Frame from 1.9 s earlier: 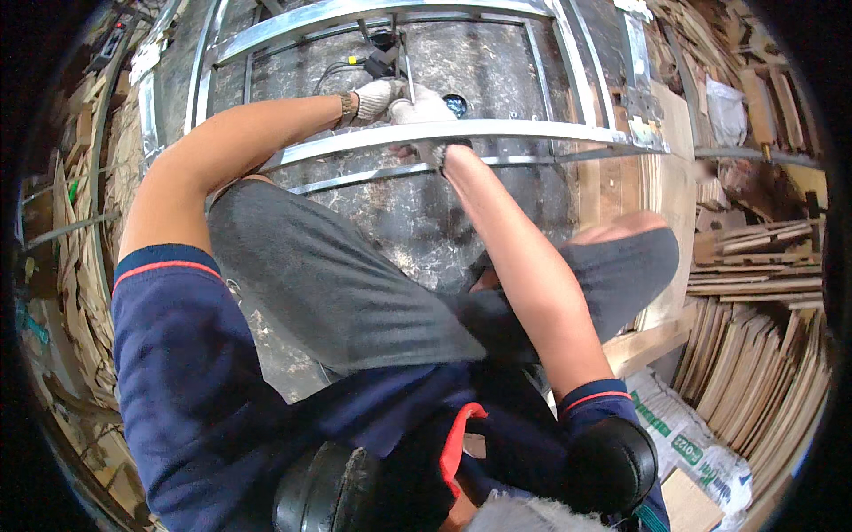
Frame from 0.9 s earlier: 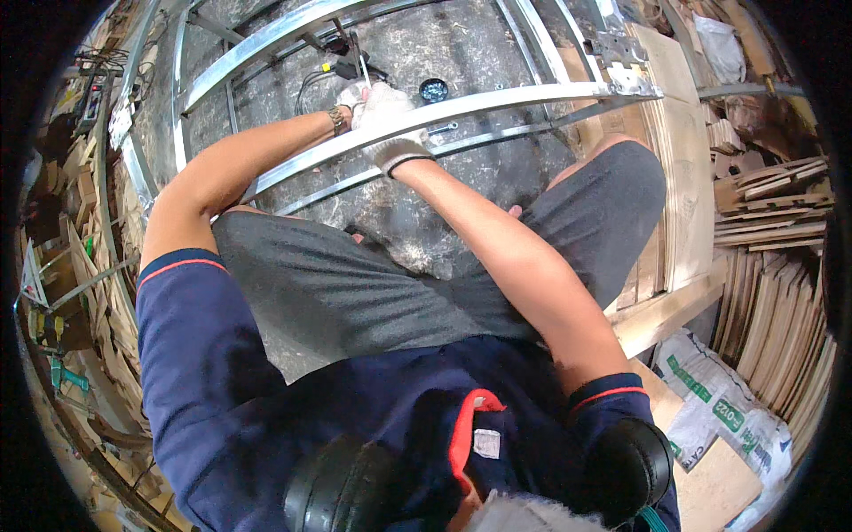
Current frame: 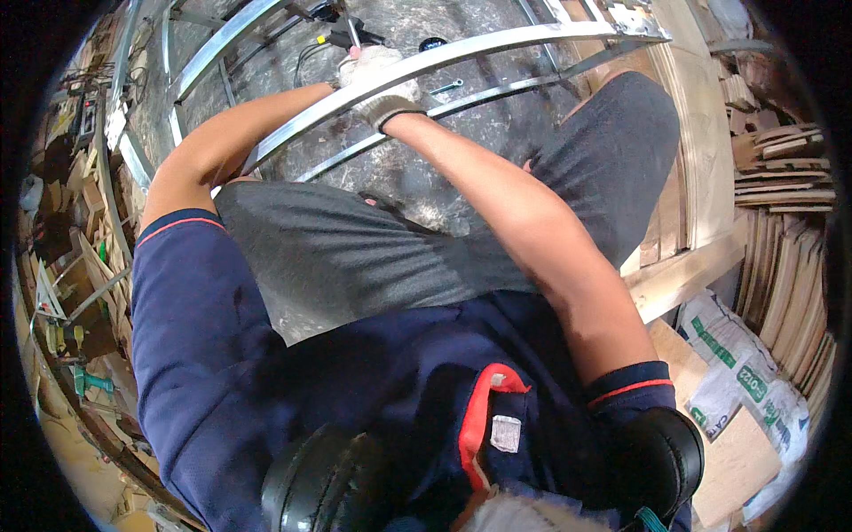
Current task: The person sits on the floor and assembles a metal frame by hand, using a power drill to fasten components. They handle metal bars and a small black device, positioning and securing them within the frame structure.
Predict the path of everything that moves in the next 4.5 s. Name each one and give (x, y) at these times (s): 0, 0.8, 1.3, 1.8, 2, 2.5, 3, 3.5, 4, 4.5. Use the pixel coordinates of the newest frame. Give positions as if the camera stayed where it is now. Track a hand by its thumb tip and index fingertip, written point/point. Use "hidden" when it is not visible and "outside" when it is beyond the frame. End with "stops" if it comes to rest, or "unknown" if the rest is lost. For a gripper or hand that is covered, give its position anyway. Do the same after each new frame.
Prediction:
dull steel combination wrench: hidden (358, 87) (359, 77) (348, 48) (362, 20) (309, 19) (335, 24) (336, 20) (337, 16) (340, 14)
shiny silver combination wrench: (355, 37) (405, 73) (413, 83) (413, 83) (416, 81) (414, 85) (411, 87) (394, 2) (364, 39) (373, 19)
left hand: (390, 44)/(395, 52) (357, 92)/(330, 87) (354, 84)/(320, 85) (345, 58)/(314, 80) (355, 38)/(339, 67) (309, 43)/(312, 32) (351, 43)/(348, 48) (344, 25)/(357, 31) stops
right hand: (350, 72)/(360, 73) (410, 94)/(418, 91) outside/(352, 10) outside/(391, 20) (402, 72)/(416, 78) (401, 85)/(411, 84) (390, 84)/(399, 84) (397, 28)/(387, 26) (354, 55)/(350, 56) (367, 41)/(359, 49)

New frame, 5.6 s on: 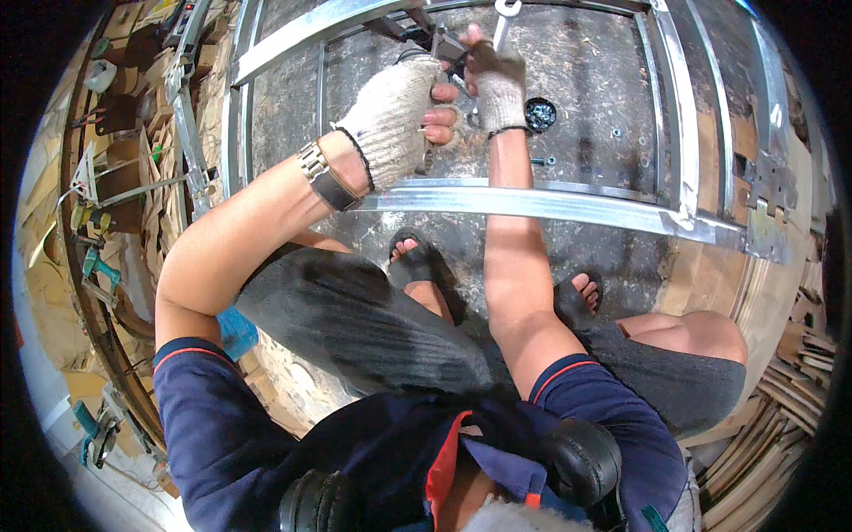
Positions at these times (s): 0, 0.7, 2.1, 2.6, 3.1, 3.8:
dull steel combination wrench: (431, 100) (450, 111) (439, 112) hidden hidden (382, 104)
shiny silver combination wrench: (499, 35) (469, 18) (437, 20) (491, 87) (480, 48) (513, 61)
left hand: (440, 66)/(455, 69) (457, 61)/(470, 70) (426, 129)/(426, 129) (413, 109)/(405, 107) (411, 109)/(404, 106) (400, 70)/(392, 87)
right hand: (467, 25)/(464, 42) (450, 29)/(456, 33) (458, 23)/(455, 25) (492, 82)/(512, 98) (484, 50)/(494, 56) (534, 50)/(519, 50)

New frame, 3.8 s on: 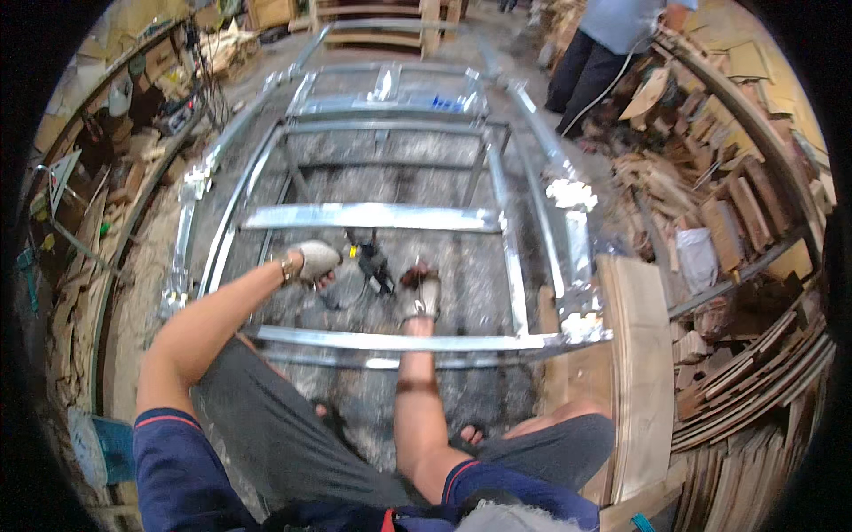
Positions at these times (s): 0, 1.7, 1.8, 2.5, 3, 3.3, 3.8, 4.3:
dull steel combination wrench: (321, 289) (340, 271) stops
shiny silver combination wrench: (419, 270) (417, 250) (418, 250) (415, 239) (431, 235) (433, 236) (434, 234) (443, 240)
left hand: (339, 266)/(331, 277) (345, 247)/(351, 255) (345, 247)/(351, 255) (345, 240)/(351, 248) (348, 237)/(352, 247) (348, 237)/(353, 246) (347, 238)/(353, 244) (347, 245)/(353, 253)
right hand: (429, 262)/(419, 261) (414, 247)/(412, 251) (413, 247)/(412, 251) (405, 239)/(405, 251) (427, 235)/(420, 239) (429, 238)/(417, 250) (426, 238)/(422, 244) (434, 239)/(432, 241)

